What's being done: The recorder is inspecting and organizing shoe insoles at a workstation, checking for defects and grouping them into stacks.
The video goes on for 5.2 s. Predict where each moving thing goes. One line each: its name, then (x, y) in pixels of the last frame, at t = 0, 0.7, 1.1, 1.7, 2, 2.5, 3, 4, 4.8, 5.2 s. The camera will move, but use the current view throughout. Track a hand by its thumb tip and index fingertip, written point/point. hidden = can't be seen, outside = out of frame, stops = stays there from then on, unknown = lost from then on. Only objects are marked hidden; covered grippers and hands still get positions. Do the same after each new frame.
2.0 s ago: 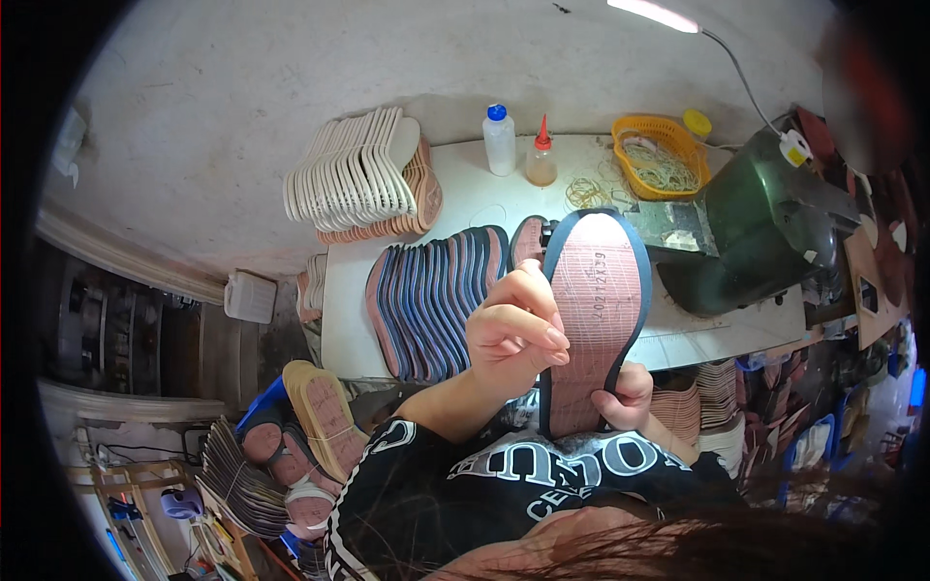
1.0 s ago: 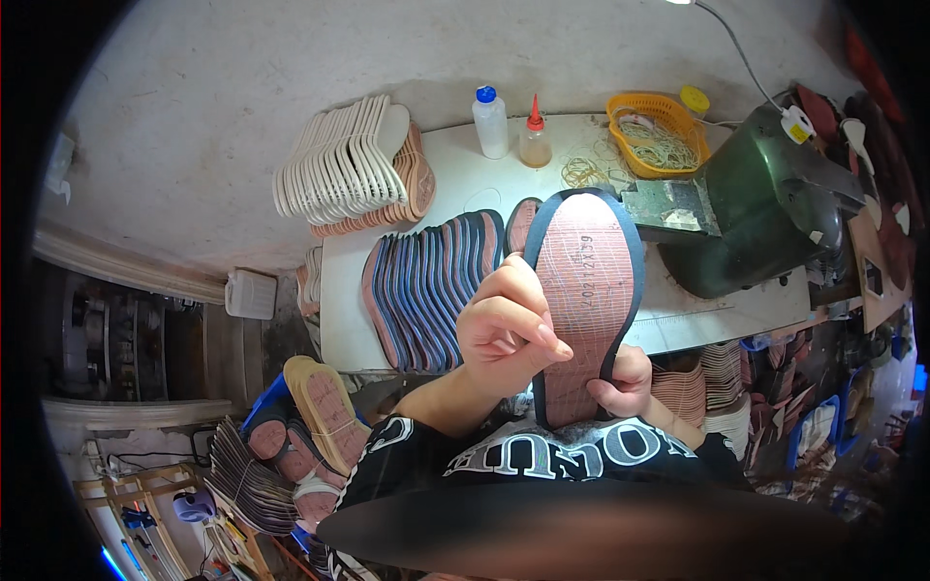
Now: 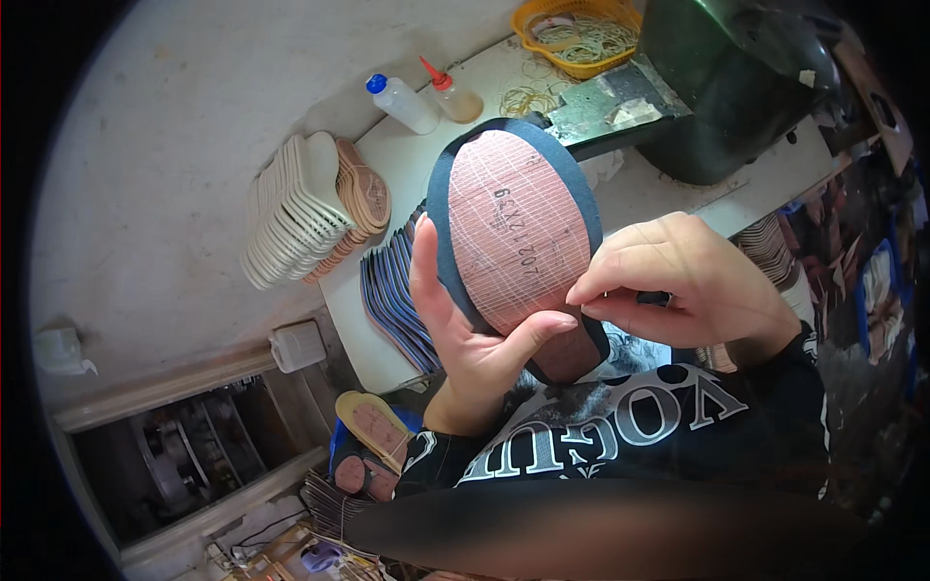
pink insole with dark edging: (520, 254) (550, 256) (527, 255) (517, 250) (497, 255) (501, 219) (513, 183) (480, 165) (453, 206) (464, 247)
left hand: (570, 327)/(412, 223) (597, 340)/(469, 223) (584, 328)/(438, 222) (489, 256)/(476, 215) (479, 249)/(456, 213) (457, 191)/(451, 180) (469, 142)/(461, 137) (490, 165)/(474, 152) (491, 168)/(468, 183) (491, 169)/(484, 193)
right hand: (601, 308)/(589, 292) (629, 336)/(632, 319) (650, 312)/(667, 293) (517, 283)/(498, 266) (526, 290)/(524, 293) (505, 194)/(519, 222) (557, 239)/(540, 247) (506, 166)/(486, 195) (508, 151)/(492, 180) (506, 152)/(498, 178)

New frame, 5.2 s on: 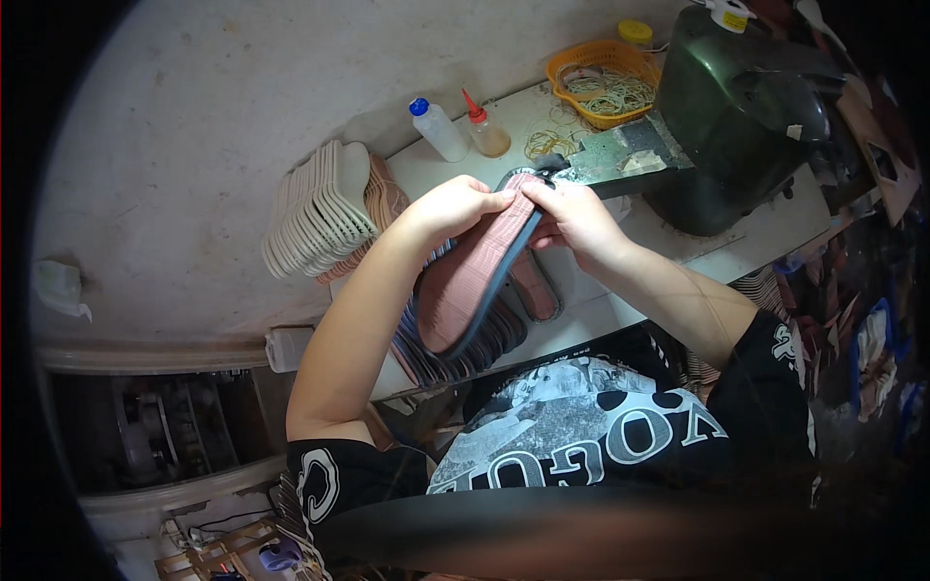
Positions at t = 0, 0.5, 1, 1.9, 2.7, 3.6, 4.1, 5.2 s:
pink insole with dark edging: (480, 264) (562, 252) (526, 215) (502, 181) (487, 170) (517, 256) (543, 228) (499, 265)
left hand: (513, 198)/(504, 219) (521, 183)/(509, 226) (488, 158)/(480, 188) (508, 183)/(509, 145) (501, 188)/(507, 178) (523, 206)/(513, 231) (523, 210)/(506, 246) (500, 294)/(454, 261)
right hand: (530, 183)/(519, 206) (571, 273)/(557, 268) (540, 236)/(527, 235) (526, 224)/(510, 232) (539, 194)/(509, 213) (540, 209)/(535, 218) (554, 255)/(548, 245) (553, 313)/(557, 303)

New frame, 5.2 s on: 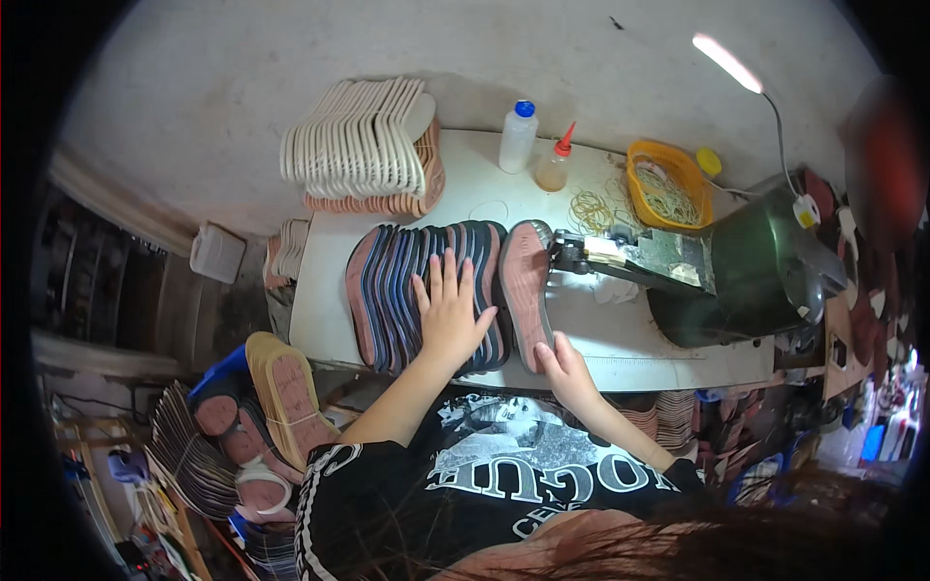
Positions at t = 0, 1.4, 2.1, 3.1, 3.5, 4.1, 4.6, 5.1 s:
pink insole with dark edging: (526, 290) (538, 314) stops
pink insole with dark edging: hidden hidden (512, 300) (568, 273) (580, 252) (573, 237) (557, 229) (525, 249)
stack of dark blue-edged insoles: (427, 296) (410, 302) (408, 294) stops
left hand: (491, 313)/(466, 262) (364, 298)/(338, 282) (498, 255)/(504, 236) (551, 211)/(545, 209) (572, 187)/(572, 192) (574, 233)/(581, 213) (576, 236)/(557, 217) (569, 241)/(543, 235)
right hand: (537, 352)/(539, 345) (446, 337)/(452, 290) (548, 348)/(529, 327) (623, 257)/(592, 277) (594, 315)/(571, 327) (583, 258)/(557, 263) (592, 250)/(560, 255) (604, 239)/(572, 250)

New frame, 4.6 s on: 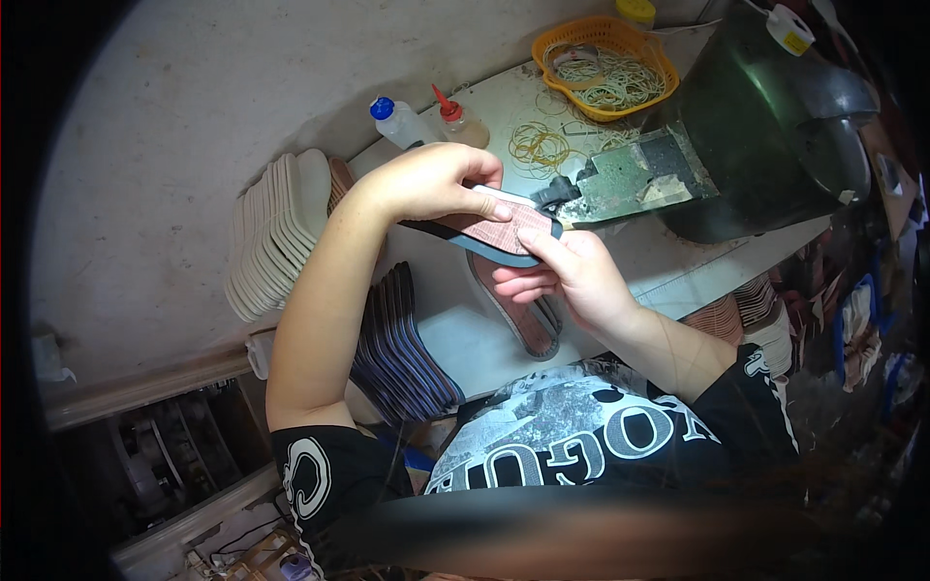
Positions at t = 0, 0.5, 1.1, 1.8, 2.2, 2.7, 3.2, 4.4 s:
pink insole with dark edging: (482, 225) (461, 270) (482, 308) (535, 262) (511, 233) (506, 225) (498, 221) (548, 275)
left hand: (507, 221)/(482, 201) (506, 226)/(477, 234) (515, 220)/(509, 244) (494, 171)/(465, 212) (505, 217)/(497, 192) (506, 190)/(458, 143) (490, 209)/(493, 182) (531, 259)/(503, 281)
right hand: (529, 231)/(503, 249) (534, 213)/(512, 237) (531, 216)/(515, 231) (563, 285)/(547, 277) (536, 235)/(518, 237) (517, 272)/(504, 276) (520, 241)/(499, 244) (561, 278)/(551, 272)

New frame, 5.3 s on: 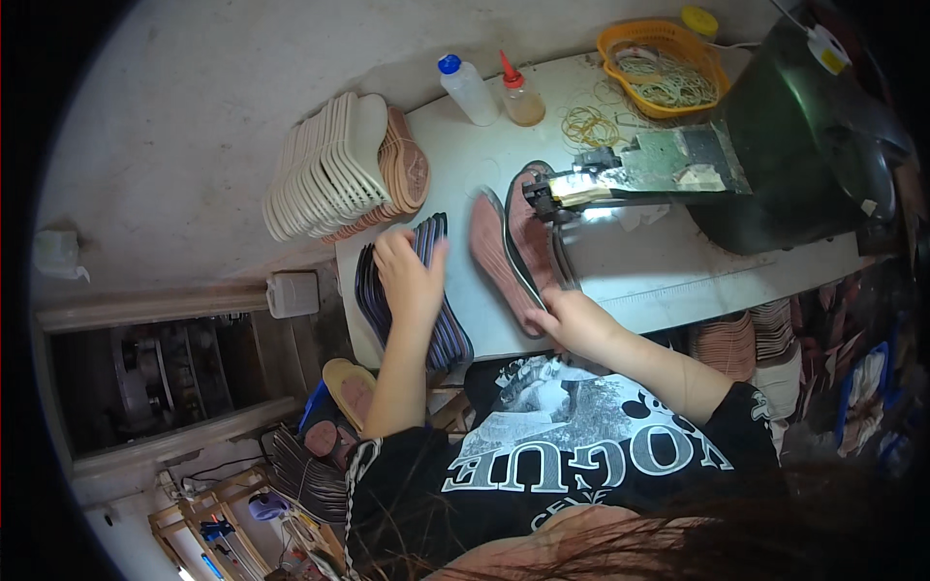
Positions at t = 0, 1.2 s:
left hand: (443, 246)/(415, 242) (466, 226)/(493, 207)
right hand: (532, 319)/(542, 318) (588, 373)/(543, 334)

